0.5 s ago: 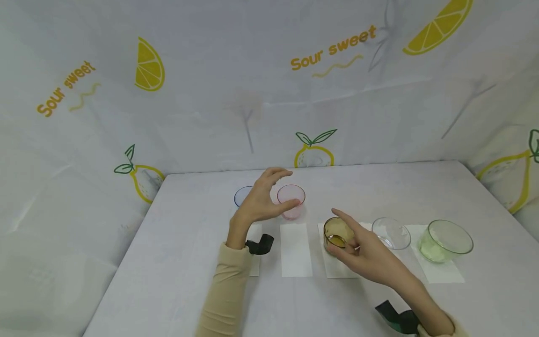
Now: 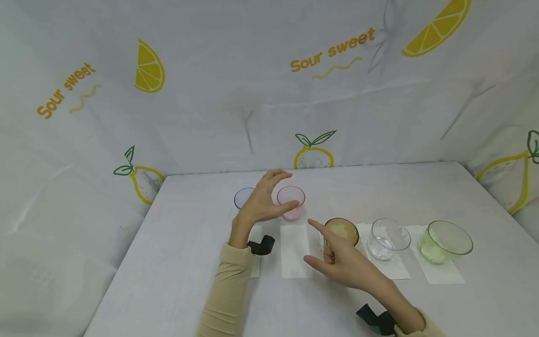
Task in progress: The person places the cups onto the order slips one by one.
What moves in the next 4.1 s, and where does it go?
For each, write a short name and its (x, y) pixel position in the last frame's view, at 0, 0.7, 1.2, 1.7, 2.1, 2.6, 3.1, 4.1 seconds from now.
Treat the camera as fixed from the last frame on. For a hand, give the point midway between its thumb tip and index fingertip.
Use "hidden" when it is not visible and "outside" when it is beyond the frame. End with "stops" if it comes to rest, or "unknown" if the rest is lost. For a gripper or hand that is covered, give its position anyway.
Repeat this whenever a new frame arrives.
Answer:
pink glass cup: (291, 202) (291, 202) (291, 202) (291, 202) (291, 202) (291, 202) (290, 202) (289, 223)
left hand: (301, 191) (300, 192) (301, 195) (302, 197) (302, 197) (302, 197) (301, 199) (301, 223)
right hand: (313, 242) (305, 252) (306, 256) (307, 258) stops

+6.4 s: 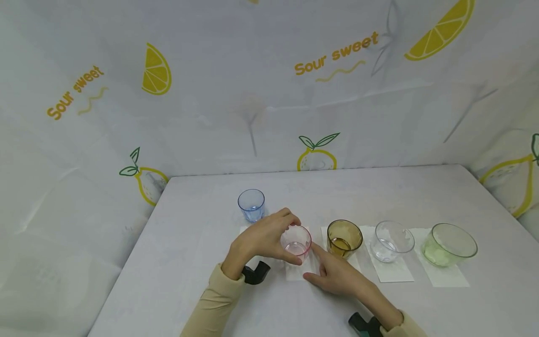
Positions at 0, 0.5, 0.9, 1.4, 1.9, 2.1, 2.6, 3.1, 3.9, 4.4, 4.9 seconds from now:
left hand: (307, 246) (307, 245) (309, 243) (311, 240) (310, 241) (310, 240) (300, 223) (274, 204) (261, 199) stops
right hand: (311, 261) (312, 262) (311, 261) (311, 262) (312, 262) (312, 261) (314, 255) (309, 241) (275, 238) (255, 245) (255, 251)

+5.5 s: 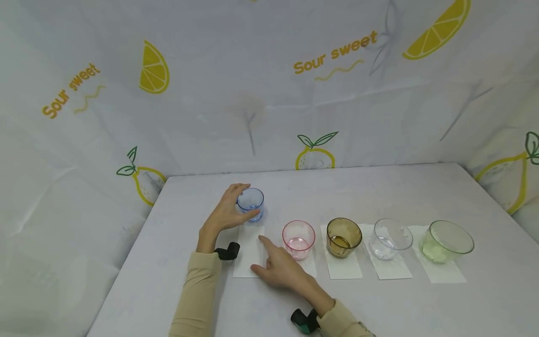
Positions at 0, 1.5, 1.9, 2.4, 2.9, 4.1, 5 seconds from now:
blue glass cup: (251, 204) (250, 204) (249, 206) (246, 210) (246, 216) (245, 232) (247, 238)
left hand: (260, 199) (261, 200) (261, 202) (258, 206) (258, 213) (256, 231) (257, 239)

